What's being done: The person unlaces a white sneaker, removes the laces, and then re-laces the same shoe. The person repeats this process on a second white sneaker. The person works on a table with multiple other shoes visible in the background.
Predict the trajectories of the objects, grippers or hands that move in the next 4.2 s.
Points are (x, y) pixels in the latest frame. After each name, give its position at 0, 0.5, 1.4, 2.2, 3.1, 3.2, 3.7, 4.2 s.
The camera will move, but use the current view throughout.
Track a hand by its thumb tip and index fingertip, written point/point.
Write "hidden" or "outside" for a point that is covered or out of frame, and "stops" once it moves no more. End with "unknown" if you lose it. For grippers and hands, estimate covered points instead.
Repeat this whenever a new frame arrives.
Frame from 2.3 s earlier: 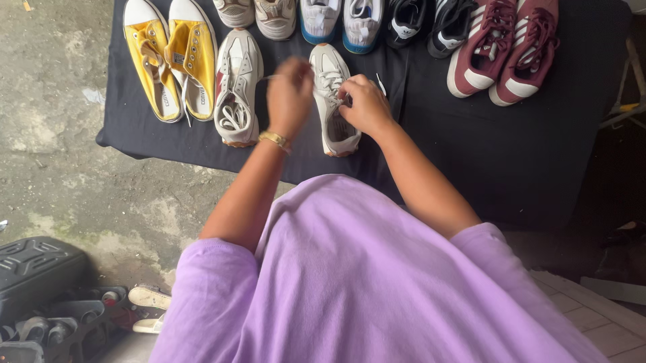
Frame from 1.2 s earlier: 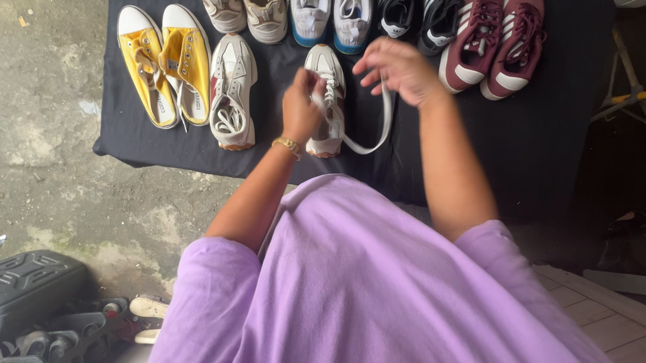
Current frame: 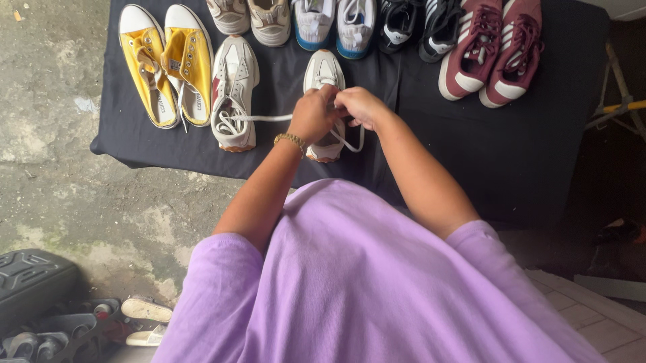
white shoelace: (338, 127) (333, 114) (331, 82) (343, 85) (317, 90) (318, 89) (318, 94) (316, 95)
left hand: (339, 113)/(337, 94) (333, 101)/(333, 90) (318, 98)/(314, 87) (300, 91)/(301, 79) (316, 111)/(315, 107) (318, 107)/(317, 106) (313, 110)/(315, 106) (315, 97)/(313, 95)
right hand: (337, 101)/(333, 103) (338, 103)/(334, 101) (338, 57)/(336, 63) (386, 61)/(386, 63) (319, 91)/(315, 83) (323, 91)/(315, 86) (327, 95)/(316, 87) (328, 95)/(316, 86)

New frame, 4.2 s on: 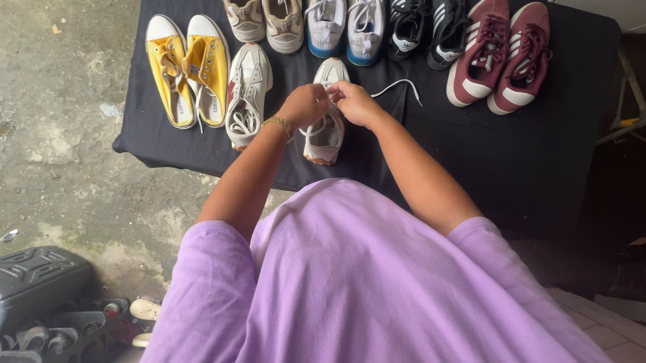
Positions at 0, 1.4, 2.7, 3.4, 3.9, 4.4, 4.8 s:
white shoelace: (328, 103) (320, 93) (333, 105) (342, 83) (355, 74) (364, 89) (357, 90)
left hand: (327, 105)/(325, 103) (309, 70)/(310, 67) (322, 111)/(319, 103) (320, 105)/(319, 104) (318, 105)/(316, 102) (317, 99)/(315, 98) (320, 93)/(319, 92)
right hand: (340, 103)/(329, 94) (344, 68)/(341, 79) (334, 94)/(332, 98) (343, 44)/(353, 49) (409, 19)/(412, 12) (323, 126)/(321, 95) (329, 119)/(325, 92)

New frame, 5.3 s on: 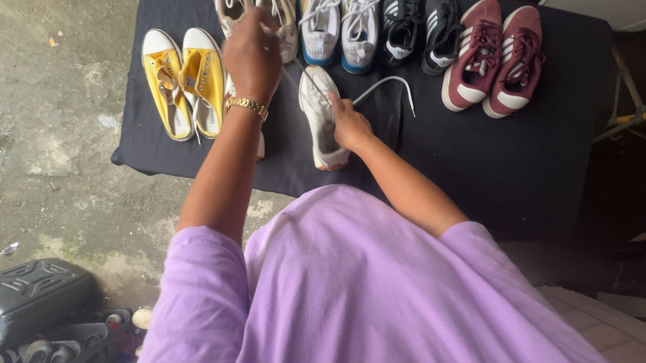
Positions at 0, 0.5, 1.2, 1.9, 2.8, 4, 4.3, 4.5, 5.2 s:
white shoelace: (316, 87) (319, 107) (319, 111) (327, 109) (330, 98) (351, 97) (321, 96) (319, 100) (326, 108)
left hand: (266, 34)/(268, 28) (271, 116)/(272, 101) (316, 121)/(314, 119) (328, 125)/(326, 111) (332, 99)/(327, 100) (334, 97)/(339, 93) (326, 122)/(316, 122) (335, 146)/(346, 146) (320, 116)/(318, 115)
right hand: (343, 128)/(333, 94) (333, 128)/(338, 103) (331, 99)/(330, 100) (331, 106)/(331, 111) (332, 85)/(328, 80) (369, 34)/(368, 32) (331, 90)/(327, 88) (332, 112)/(327, 109) (335, 102)/(332, 106)

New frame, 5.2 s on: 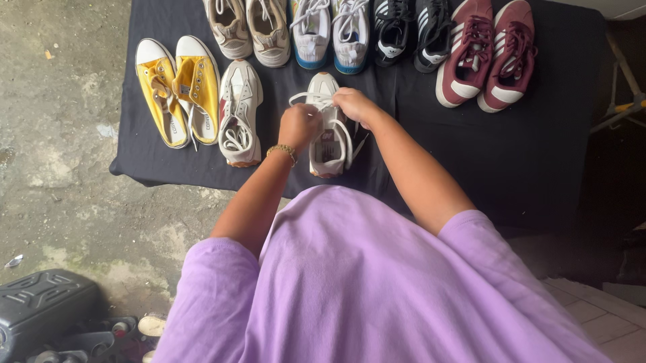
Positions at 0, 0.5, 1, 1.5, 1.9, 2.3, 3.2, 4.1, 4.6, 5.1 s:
white shoelace: (326, 109) (325, 98) (313, 102) (294, 105) (301, 108) (315, 103) (328, 99) (325, 78) (352, 60) (321, 78)
left hand: (320, 117)/(318, 116) (320, 75)/(320, 72) (307, 107)/(313, 100) (268, 49)/(277, 43) (288, 112)/(282, 100) (320, 112)/(321, 104) (332, 99)/(328, 97) (335, 92)/(331, 95) (339, 60)/(332, 69) (329, 122)/(321, 113)
right hand: (335, 102)/(332, 106) (319, 122)/(316, 117) (307, 81)/(305, 85) (327, 78)/(324, 83) (324, 109)/(324, 107) (324, 104)/(323, 111) (339, 104)/(333, 98) (344, 60)/(335, 62) (368, 83)/(363, 86) (341, 84)/(335, 74)

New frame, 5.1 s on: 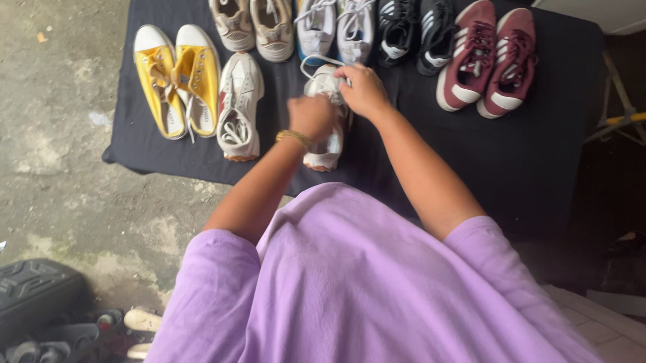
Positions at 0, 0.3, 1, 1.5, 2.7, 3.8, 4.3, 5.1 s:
white shoelace: (323, 79) (321, 97) (326, 96) (329, 98) (340, 112) (318, 97) (329, 73) (306, 99)
left hand: (330, 122)/(322, 113) (338, 148)/(342, 150) (320, 106)/(317, 106) (319, 103)/(317, 103) (321, 96)/(320, 96) (313, 102)/(306, 106) (316, 57)/(316, 50) (280, 68)/(284, 65)
right hand: (342, 85)/(337, 75) (330, 102)/(323, 102) (329, 103)/(330, 100) (342, 110)/(343, 112) (344, 112)/(342, 108) (324, 77)/(320, 78) (321, 87)/(318, 93) (323, 99)/(331, 92)

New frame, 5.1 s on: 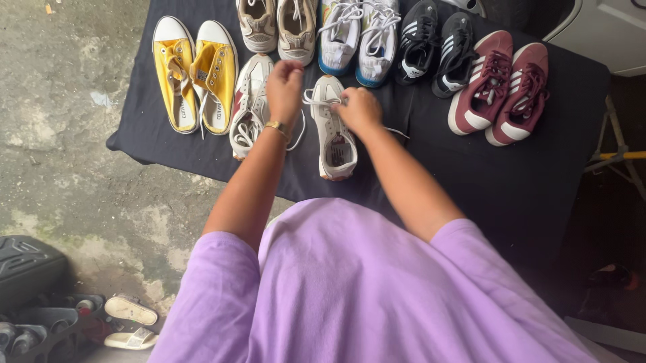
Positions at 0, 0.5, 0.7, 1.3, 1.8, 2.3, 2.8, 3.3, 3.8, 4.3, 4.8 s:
white shoelace: (318, 102) (330, 106) (336, 112) (336, 109) (337, 109) (334, 104) (334, 99) (335, 96) (352, 45) (358, 87) (360, 92)
left hand: (297, 69)/(301, 66) (326, 90)/(329, 86) (334, 97)/(339, 92) (331, 109)/(329, 109) (331, 100)/(325, 96) (340, 114)/(329, 98) (339, 112)/(335, 98) (348, 72)/(351, 58) (310, 93)/(301, 74) (328, 108)/(325, 109) (326, 106)/(325, 104)
right hand: (336, 104)/(344, 98) (335, 101)/(335, 100) (319, 152)/(308, 150) (343, 112)/(343, 108) (341, 118)/(340, 107) (338, 93)/(336, 95) (334, 88)/(335, 97) (340, 107)/(338, 107) (383, 26)/(380, 22) (384, 117)/(397, 93) (338, 107)/(332, 98)

